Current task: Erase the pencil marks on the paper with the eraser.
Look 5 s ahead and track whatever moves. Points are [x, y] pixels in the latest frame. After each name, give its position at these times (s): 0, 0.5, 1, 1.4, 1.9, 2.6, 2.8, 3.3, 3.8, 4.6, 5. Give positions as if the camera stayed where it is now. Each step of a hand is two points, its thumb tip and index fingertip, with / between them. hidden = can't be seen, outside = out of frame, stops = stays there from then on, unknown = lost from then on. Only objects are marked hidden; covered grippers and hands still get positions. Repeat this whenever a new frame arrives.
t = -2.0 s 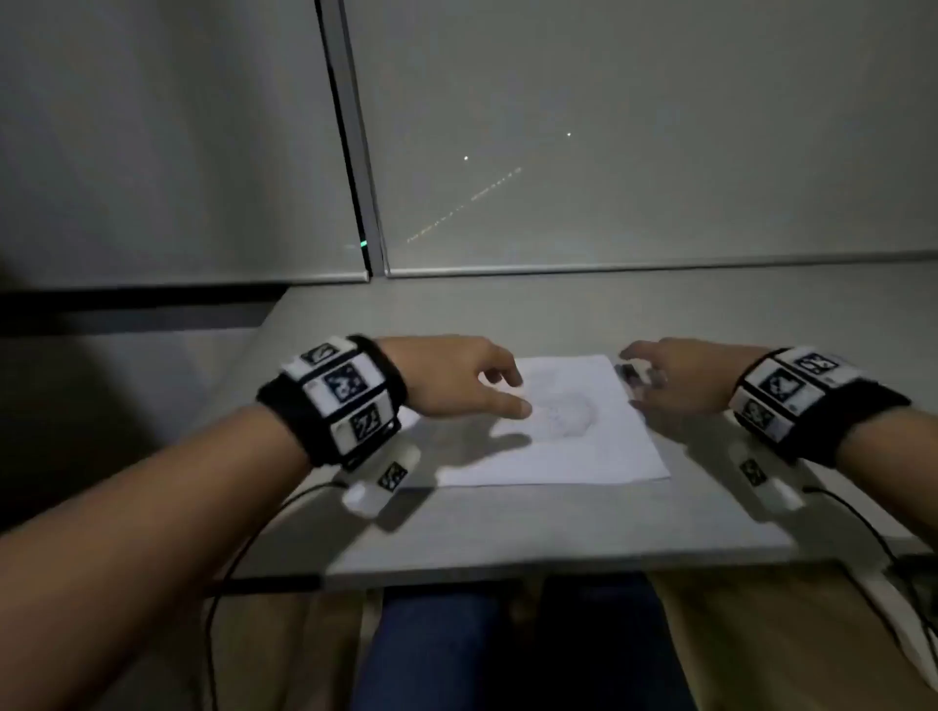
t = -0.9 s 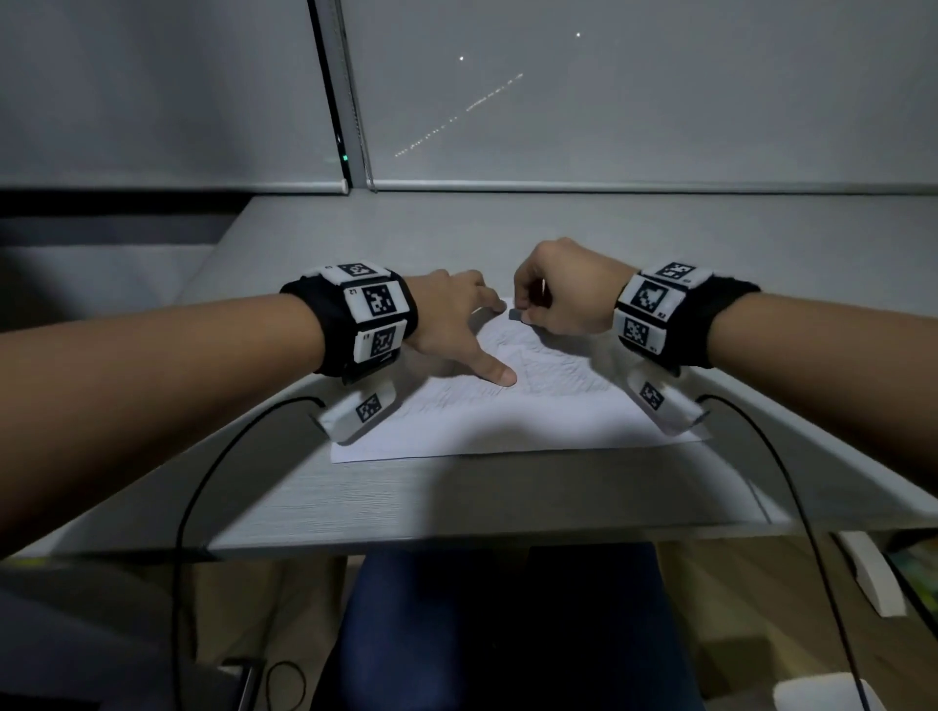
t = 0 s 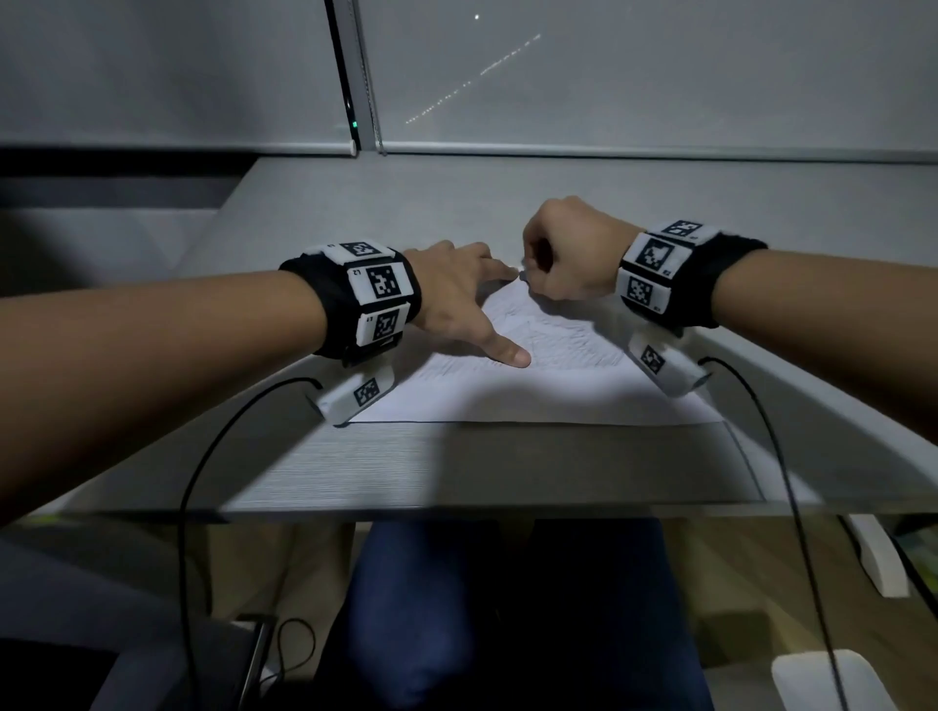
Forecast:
white paper sheet with pencil marks: [525, 337] [523, 338] [515, 339] [516, 339] [515, 338] [508, 339] [513, 346] [519, 368] [526, 370] [524, 372] [525, 377]
small dark eraser: [525, 277] [512, 297] [513, 311] [519, 314] [503, 326] [547, 277] [555, 282] [528, 275] [526, 281] [506, 294] [498, 291]
left hand: [535, 361]/[514, 277] [534, 362]/[514, 287] [536, 363]/[514, 290] [533, 363]/[524, 294] [531, 366]/[517, 301] [541, 355]/[517, 279] [518, 333]/[472, 301] [504, 349]/[522, 257] [508, 350]/[526, 255] [499, 348]/[524, 259] [499, 348]/[517, 255]
right hand: [531, 274]/[538, 284] [521, 292]/[529, 303] [525, 309]/[532, 319] [533, 309]/[540, 318] [514, 324]/[521, 329] [550, 274]/[564, 281] [554, 278]/[575, 283] [533, 271]/[546, 275] [540, 273]/[546, 285] [516, 290]/[526, 298] [513, 286]/[520, 296]

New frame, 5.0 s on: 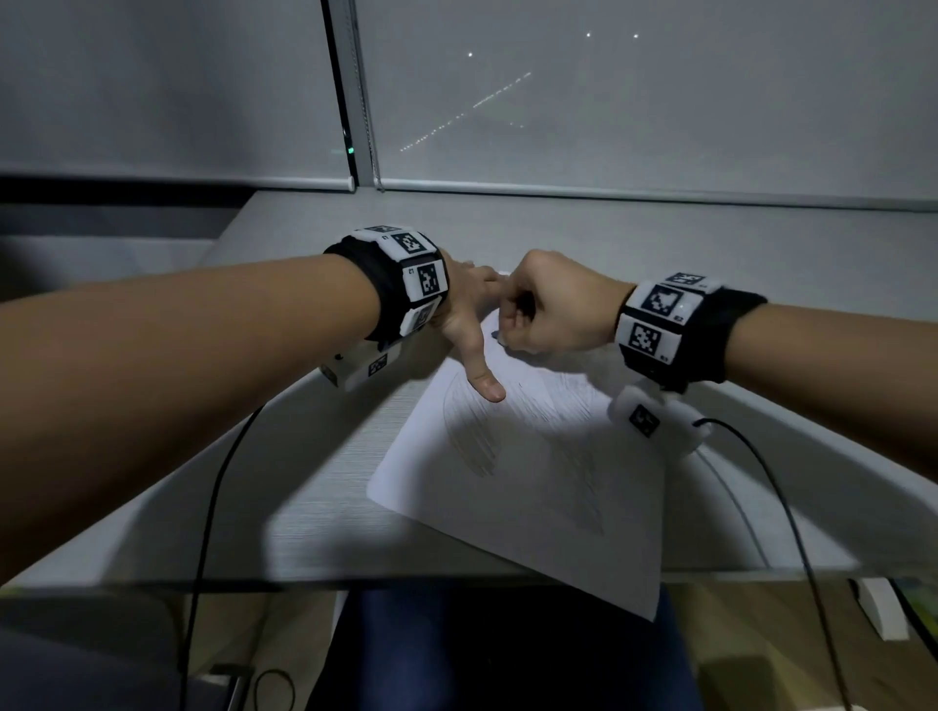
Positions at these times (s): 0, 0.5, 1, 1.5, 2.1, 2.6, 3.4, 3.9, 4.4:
white paper sheet with pencil marks: [525, 424] [526, 421] [524, 421] [524, 420] [524, 420] [524, 419] [467, 385] stops
small dark eraser: [498, 336] [497, 318] [489, 326] [488, 351] [509, 314] [518, 309] [508, 322] [508, 331] [521, 322]
left hand: [499, 395]/[516, 297] [501, 396]/[512, 295] [503, 397]/[505, 307] [499, 396]/[515, 309] [497, 395]/[517, 285] [495, 392]/[512, 280] [513, 398]/[504, 322] [507, 415]/[517, 322] [501, 414]/[514, 307]
right hand: [513, 331]/[520, 341] [509, 314]/[516, 323] [506, 319]/[509, 329] [499, 348]/[507, 352] [524, 310]/[529, 320] [525, 310]/[536, 315] [518, 320]/[523, 323] [521, 322]/[529, 331] [529, 318]/[540, 326]

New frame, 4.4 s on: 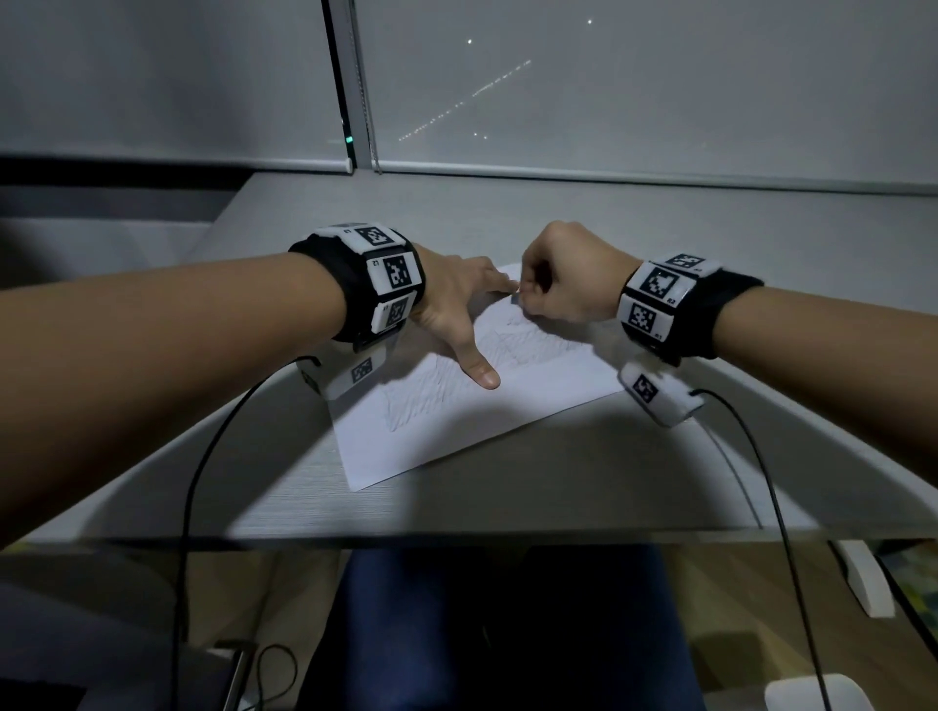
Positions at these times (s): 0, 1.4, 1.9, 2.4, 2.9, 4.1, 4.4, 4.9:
white paper sheet with pencil marks: [463, 356] [474, 354] [473, 354] [474, 355] [474, 354] [483, 354] stops
small dark eraser: [517, 299] [545, 295] [550, 301] [549, 314] [541, 331] [570, 309] [573, 308] [578, 310]
left hand: [497, 386]/[510, 285] [491, 390]/[526, 281] [491, 383]/[537, 280] [492, 385]/[539, 280] [488, 386]/[540, 283] [580, 390]/[570, 299] [573, 391]/[568, 292] [572, 392]/[580, 303]
right hand: [525, 294]/[535, 303] [550, 296]/[561, 302] [557, 299]/[566, 308] [558, 312]/[565, 321] [552, 329]/[560, 336] [577, 306]/[581, 312] [580, 302]/[588, 309] [587, 306]/[596, 314]

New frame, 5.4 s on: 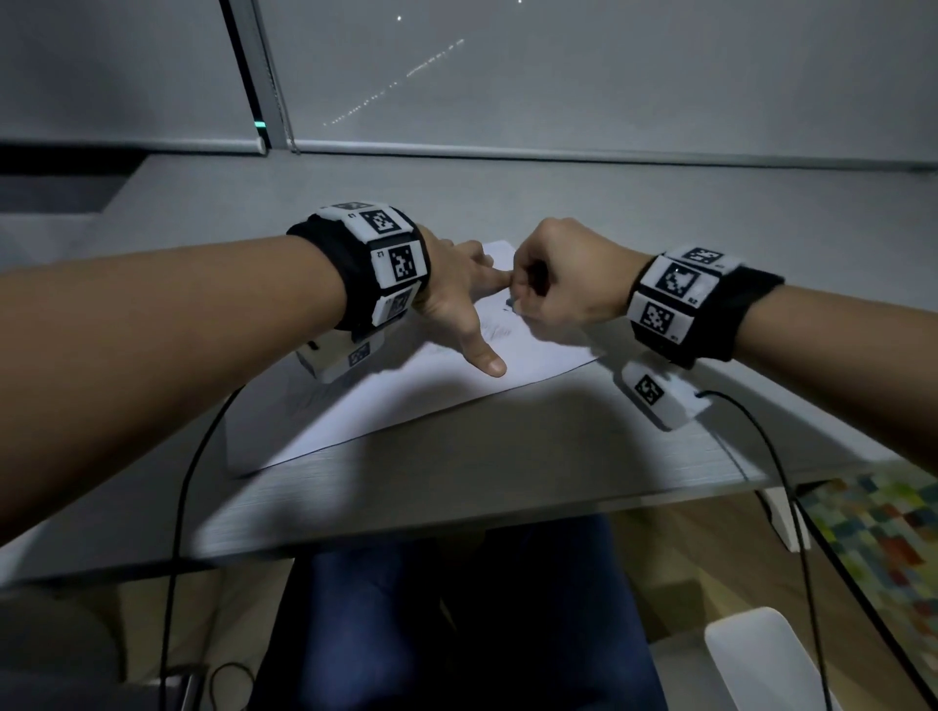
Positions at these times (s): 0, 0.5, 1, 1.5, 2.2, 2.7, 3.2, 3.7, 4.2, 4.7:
white paper sheet with pencil marks: [416, 340] [415, 341] [418, 340] [417, 339] [432, 331] [433, 331] [431, 331] [428, 331] [430, 332] [447, 310]
small dark eraser: [511, 303] [513, 300] [498, 316] [483, 331] [503, 296] [500, 295] [499, 300] [506, 312] [507, 327] [521, 272]
left hand: [504, 372]/[514, 278] [506, 376]/[514, 279] [504, 373]/[512, 288] [497, 376]/[498, 315] [494, 371]/[509, 286] [487, 373]/[504, 283] [488, 378]/[503, 290] [490, 384]/[510, 298] [487, 382]/[517, 291] [500, 343]/[445, 300]
right hand: [520, 297]/[528, 307] [520, 296]/[529, 303] [507, 313]/[514, 318] [493, 325]/[499, 333] [511, 289]/[518, 296] [506, 292]/[517, 296] [500, 298]/[511, 305] [516, 307]/[524, 313] [518, 323]/[529, 328] [531, 271]/[539, 275]

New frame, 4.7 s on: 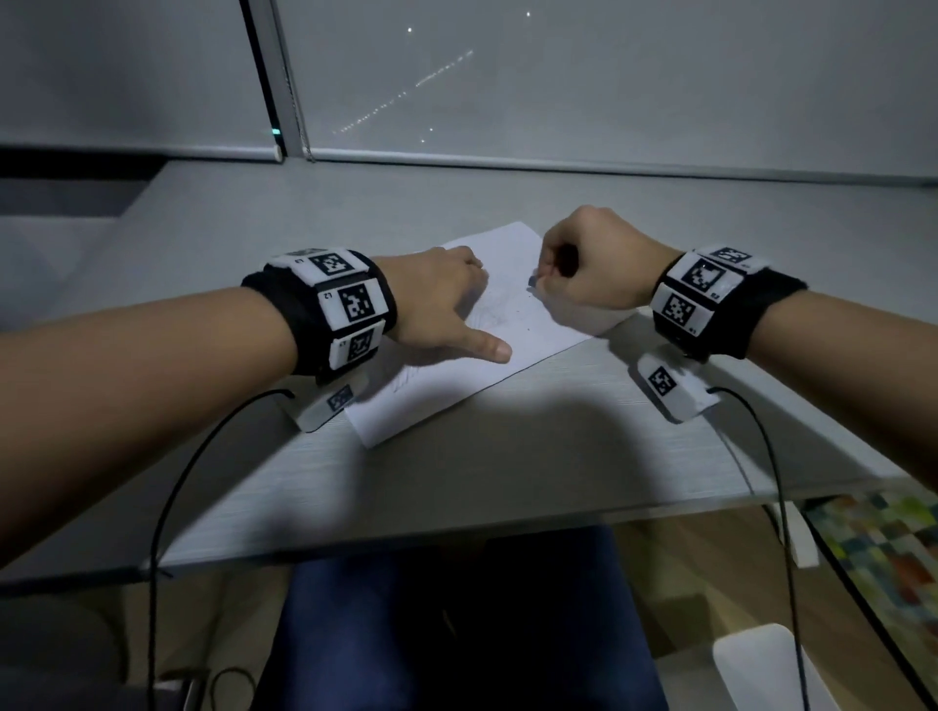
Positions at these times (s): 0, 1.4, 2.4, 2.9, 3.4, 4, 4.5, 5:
white paper sheet with pencil marks: [460, 318] [447, 312] [453, 313] [453, 313] [453, 313] [454, 312] [461, 314] [520, 323]
small dark eraser: [533, 281] [478, 288] [486, 321] [501, 319] [509, 281] [525, 275] [522, 239] [572, 297]
left hand: [513, 351]/[457, 308] [489, 363]/[469, 277] [493, 362]/[497, 276] [501, 363]/[504, 268] [495, 366]/[486, 264] [495, 362]/[481, 261] [457, 372]/[479, 279] [469, 323]/[450, 286]
right hand: [543, 281]/[551, 285] [484, 286]/[492, 293] [499, 315]/[507, 322] [509, 321]/[519, 323] [511, 282]/[526, 284] [531, 275]/[541, 278] [533, 247]/[538, 251] [581, 292]/[594, 296]

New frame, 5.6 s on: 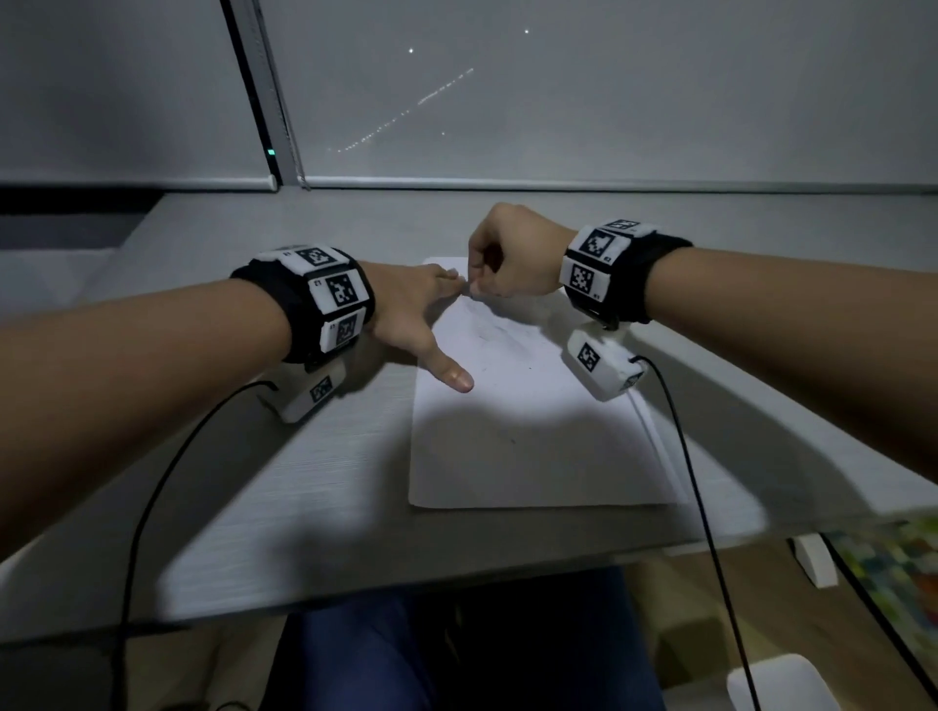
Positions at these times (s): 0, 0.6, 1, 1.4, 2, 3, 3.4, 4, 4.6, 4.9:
white paper sheet with pencil marks: [531, 367] [523, 368] [509, 396] [501, 419] [487, 412] [489, 412] [478, 412] [460, 405] stops
small dark eraser: [473, 289] [463, 296] [461, 336] [453, 350] [451, 348] [455, 345] [474, 356] [454, 358] [473, 336] [474, 359]
left hand: [471, 381]/[459, 277] [465, 382]/[460, 271] [460, 404]/[471, 288] [446, 433]/[462, 303] [444, 440]/[472, 327] [442, 434]/[464, 317] [431, 430]/[456, 295] [464, 426]/[441, 326] [458, 425]/[462, 308] [455, 424]/[470, 315]
right hand: [481, 285]/[482, 288] [472, 292]/[479, 295] [469, 335]/[475, 334] [462, 345]/[469, 348] [462, 340]/[467, 344] [469, 338]/[473, 346] [489, 346]/[488, 349] [463, 356]/[474, 356] [483, 328]/[488, 334] [484, 354]/[488, 358]

